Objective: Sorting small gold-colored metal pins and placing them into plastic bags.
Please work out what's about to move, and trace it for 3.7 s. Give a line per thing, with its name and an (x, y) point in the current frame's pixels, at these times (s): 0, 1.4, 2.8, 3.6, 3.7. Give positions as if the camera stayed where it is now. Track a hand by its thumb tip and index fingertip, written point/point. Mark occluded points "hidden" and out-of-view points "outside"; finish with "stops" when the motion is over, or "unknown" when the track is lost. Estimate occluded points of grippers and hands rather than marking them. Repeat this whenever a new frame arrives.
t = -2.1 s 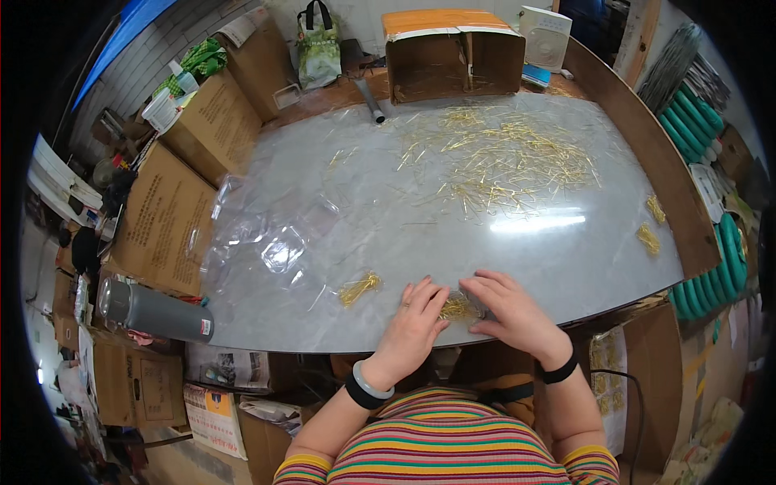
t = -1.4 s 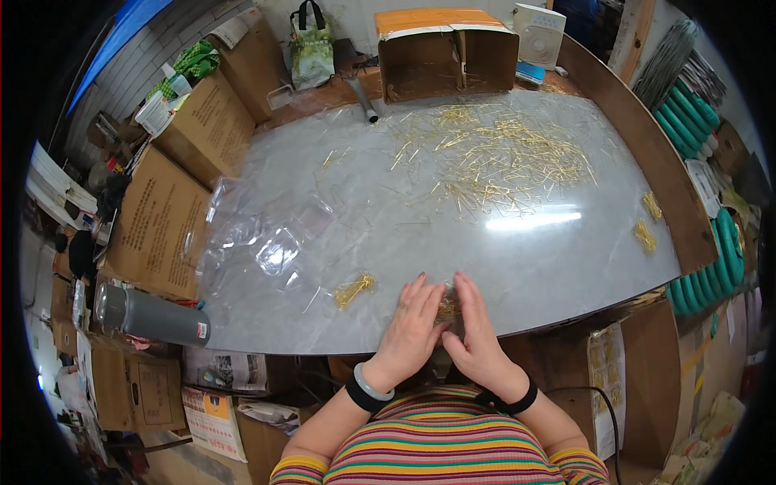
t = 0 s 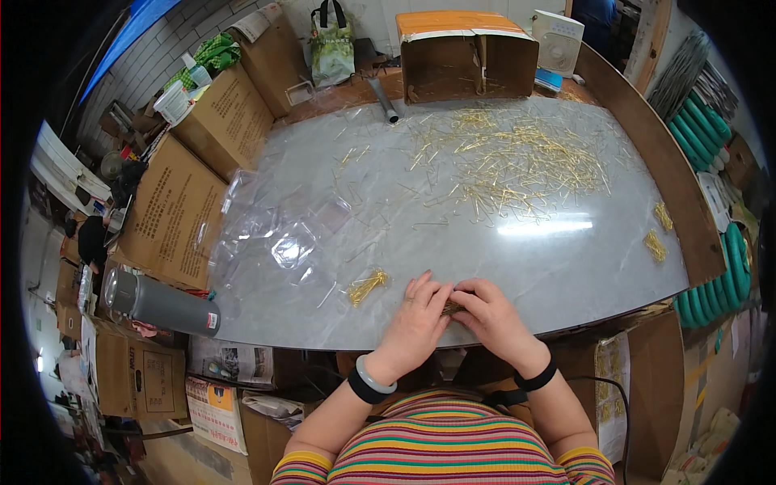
small clear plastic tray of gold pins: (367, 286) (367, 286) (393, 350) (451, 366) (450, 366)
left hand: (447, 323)/(451, 285) (444, 321)/(450, 290) (362, 354)/(365, 356) (421, 359)/(427, 366) (418, 358)/(425, 364)

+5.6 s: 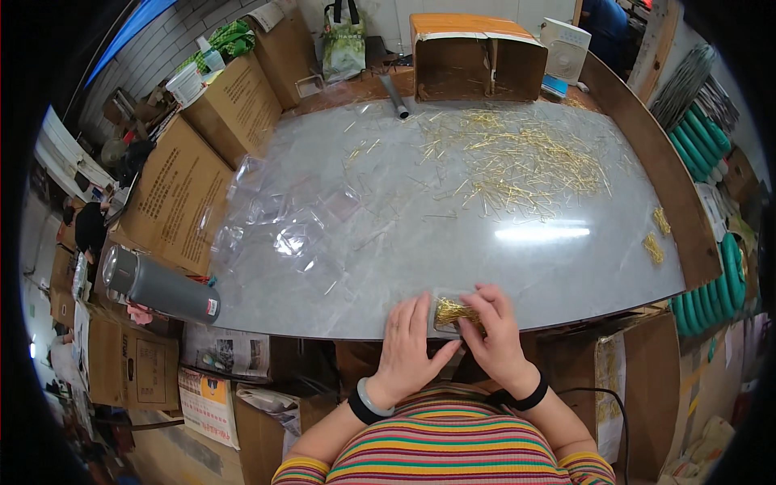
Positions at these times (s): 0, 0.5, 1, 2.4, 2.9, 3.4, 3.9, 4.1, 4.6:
small clear plastic tray of gold pins: (455, 315) (465, 315) (461, 321) (461, 326) (460, 328) (467, 322) (468, 321) (468, 321) (486, 298)
left hand: (450, 341)/(427, 294) (455, 339)/(451, 298) (454, 339)/(435, 287) (443, 325)/(438, 314) (436, 327)/(434, 322) (458, 338)/(451, 305) (461, 347)/(453, 293) (449, 354)/(438, 286) (445, 346)/(429, 287)
right hand: (461, 325)/(464, 296) (472, 323)/(483, 287) (449, 335)/(479, 283) (469, 318)/(466, 300) (463, 319)/(463, 306) (486, 309)/(482, 282) (455, 354)/(471, 299) (448, 356)/(465, 299) (469, 320)/(478, 281)

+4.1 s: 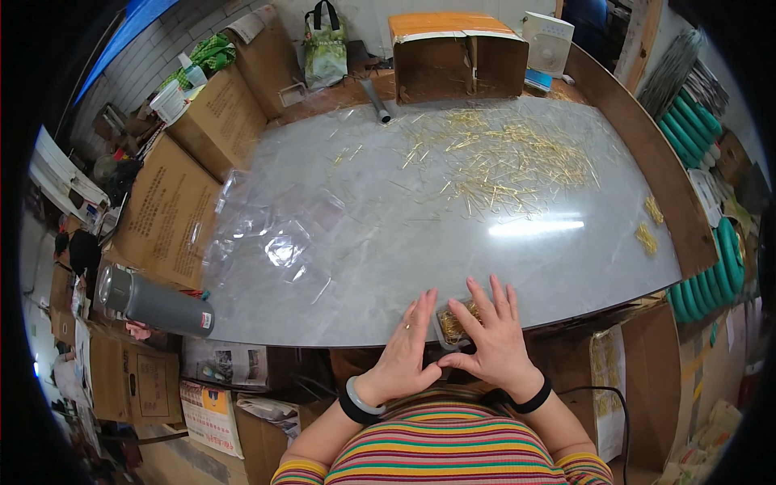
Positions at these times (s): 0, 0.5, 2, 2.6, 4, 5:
small clear plastic tray of gold pins: (457, 324) (468, 302) (455, 303) (450, 304) (439, 307) (419, 305)
left hand: (440, 357)/(424, 291) (435, 350)/(415, 292) (451, 331)/(443, 293) (453, 333)/(451, 298) (453, 336)/(449, 298) (444, 334)/(426, 285)
right hand: (439, 360)/(453, 302) (458, 323)/(465, 283) (464, 317)/(467, 286) (471, 313)/(473, 279) (469, 308)/(464, 279) (450, 325)/(443, 279)

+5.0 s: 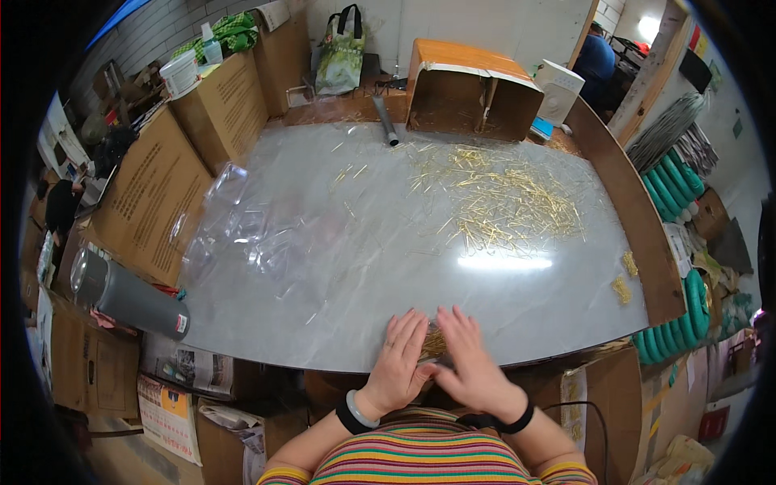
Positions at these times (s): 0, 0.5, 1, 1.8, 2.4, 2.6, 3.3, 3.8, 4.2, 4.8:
small clear plastic tray of gold pins: (432, 342) (412, 338) (397, 332) (419, 338) (423, 341) (423, 342) (400, 313) stops
small bunch of gold pins: hidden hidden hidden hidden hidden hidden (467, 297) (459, 327) (450, 337) (456, 350)
left hand: (437, 366)/(423, 317) (426, 357)/(411, 314) (419, 364)/(426, 327) (411, 356)/(399, 312) unknown
right hand: (440, 357)/(440, 313) (462, 318)/(462, 283) (450, 341)/(461, 304) (423, 346)/(431, 324) (420, 345)/(427, 326) (434, 337)/(443, 309) (457, 342)/(456, 319) (471, 348)/(480, 324) (466, 338)/(456, 319) (459, 355)/(463, 323)

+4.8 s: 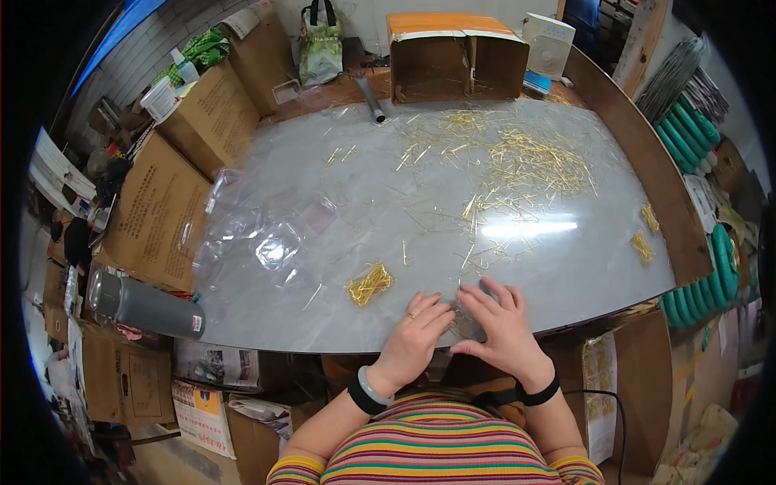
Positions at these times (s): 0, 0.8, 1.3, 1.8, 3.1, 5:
right hand: (465, 328)/(465, 294) (472, 320)/(451, 302) (478, 307)/(465, 292) (491, 293)/(476, 277) (477, 325)/(467, 307) (464, 335)/(458, 315)

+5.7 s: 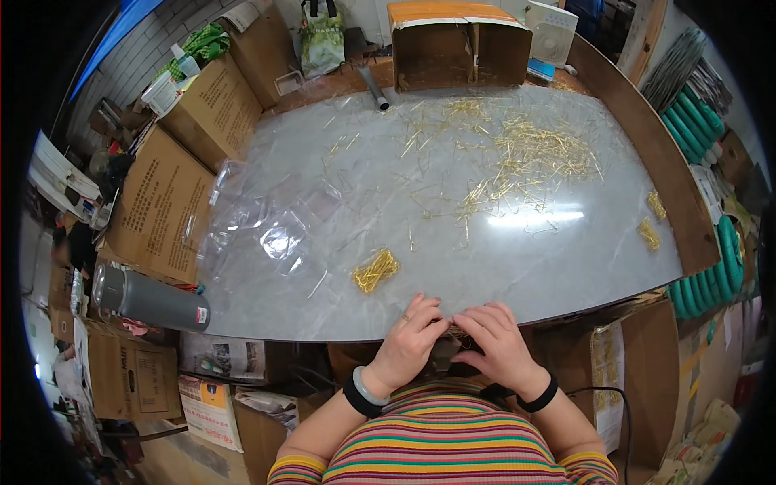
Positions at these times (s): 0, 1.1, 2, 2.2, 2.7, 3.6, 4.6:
small clear plastic tray of gold pins: (375, 270) (375, 270) (411, 295) (414, 298) (421, 300) (415, 297) (408, 308)
small bunch of gold pins: (453, 329) (452, 330) (431, 274) (422, 282) hidden hidden hidden
left hand: (434, 331)/(448, 319) (442, 333)/(445, 326) (402, 308)/(369, 266) (419, 321)/(375, 273) (423, 321)/(407, 280) (414, 319)/(397, 282) (409, 328)/(391, 283)
right hand: (459, 353)/(457, 317) (460, 339)/(455, 327) (442, 267)/(449, 274) (423, 271)/(432, 281) (427, 274)/(439, 269) (424, 308)/(422, 266) (410, 335)/(409, 281)

